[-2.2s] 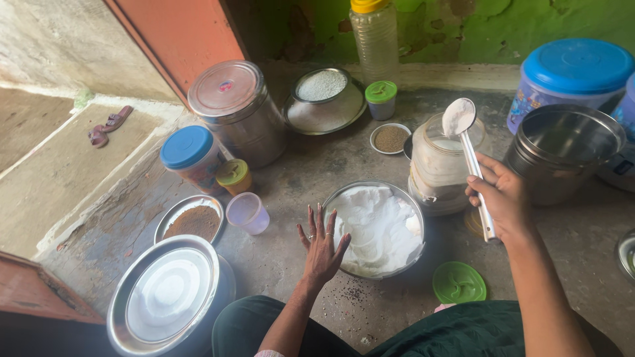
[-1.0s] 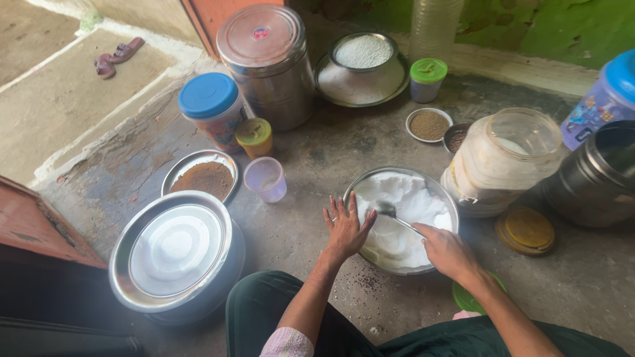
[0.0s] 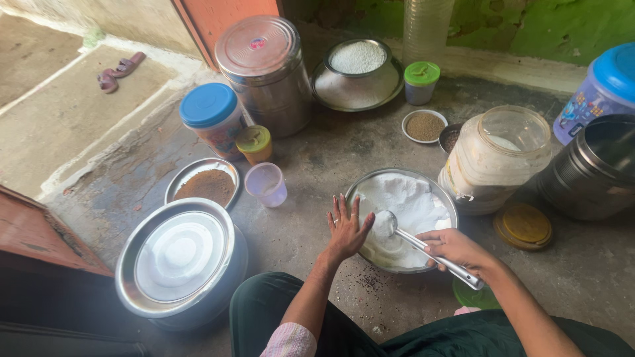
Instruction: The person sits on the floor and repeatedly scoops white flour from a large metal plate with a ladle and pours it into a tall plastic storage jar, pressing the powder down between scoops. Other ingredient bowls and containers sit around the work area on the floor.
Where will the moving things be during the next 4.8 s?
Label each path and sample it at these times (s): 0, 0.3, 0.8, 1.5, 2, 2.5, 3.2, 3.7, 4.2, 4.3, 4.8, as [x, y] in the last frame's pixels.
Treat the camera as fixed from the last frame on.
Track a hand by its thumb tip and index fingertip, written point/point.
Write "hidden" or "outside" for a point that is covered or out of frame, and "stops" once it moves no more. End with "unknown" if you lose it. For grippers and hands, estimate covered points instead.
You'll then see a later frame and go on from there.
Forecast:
long-handled steel ladle: [423, 247] [429, 236] [475, 184] [534, 151] [432, 196] [429, 205] [424, 244] [460, 201] [539, 168] [545, 166] [489, 152]
left hand: [372, 217]/[355, 197] [375, 222]/[356, 197] [376, 221]/[358, 193] [376, 222]/[360, 195] [365, 219]/[337, 199] [371, 220]/[338, 202] [376, 217]/[349, 191] [376, 221]/[352, 188] [374, 222]/[358, 192] [376, 222]/[358, 192] [366, 213]/[343, 190]
right hand: [426, 250]/[417, 240] [435, 239]/[425, 228] [491, 200]/[478, 179] [531, 186]/[538, 162] [452, 220]/[443, 199] [442, 223]/[433, 203] [426, 251]/[418, 237] [472, 211]/[456, 191] [529, 181]/[538, 156] [535, 180]/[545, 156] [497, 190]/[497, 164]

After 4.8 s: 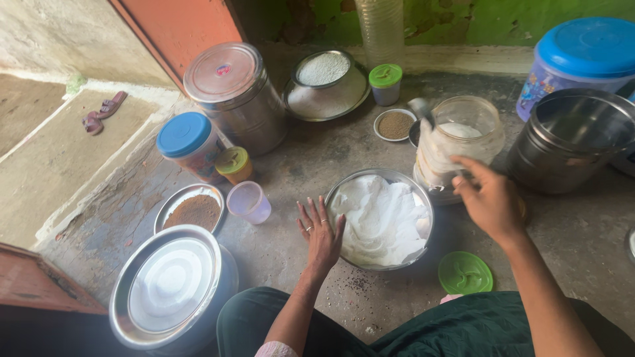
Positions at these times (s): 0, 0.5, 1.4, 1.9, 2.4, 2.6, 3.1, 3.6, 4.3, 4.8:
long-handled steel ladle: [443, 145] [411, 218] [412, 233] [437, 188] [490, 134] [486, 132] [396, 194] [403, 202] [408, 240] [420, 205]
left hand: [344, 217]/[319, 197] [343, 218]/[329, 200] [345, 219]/[330, 197] [350, 224]/[322, 196] [353, 229]/[330, 200] [348, 230]/[330, 199] [348, 228]/[324, 207] [362, 226]/[331, 194] [359, 228]/[332, 200] [358, 230]/[330, 200]
right hand: [454, 180]/[452, 155] [436, 232]/[418, 218] [412, 235]/[402, 223] [450, 196]/[435, 176] [496, 164]/[496, 139] [492, 164]/[491, 138] [414, 211]/[405, 192] [415, 213]/[405, 200] [410, 244]/[402, 234] [430, 210]/[419, 198]

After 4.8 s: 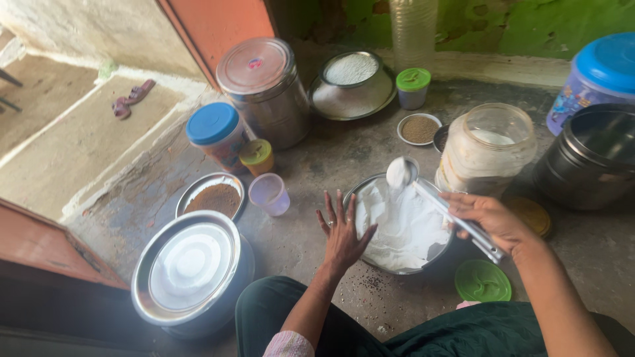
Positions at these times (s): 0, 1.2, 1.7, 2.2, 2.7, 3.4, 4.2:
long-handled steel ladle: [443, 205] [447, 171] [419, 207] [414, 220] [430, 241] [460, 199] [512, 150]
left hand: [377, 226]/[351, 195] [371, 232]/[348, 207] [377, 224]/[355, 201] [380, 221]/[358, 191] [367, 224]/[348, 207] [379, 271]/[357, 209] [372, 239]/[350, 208]
right hand: [454, 210]/[442, 198] [460, 196]/[458, 177] [433, 220]/[423, 204] [424, 228]/[418, 219] [432, 245]/[426, 232] [469, 208]/[461, 192] [514, 176]/[514, 156]

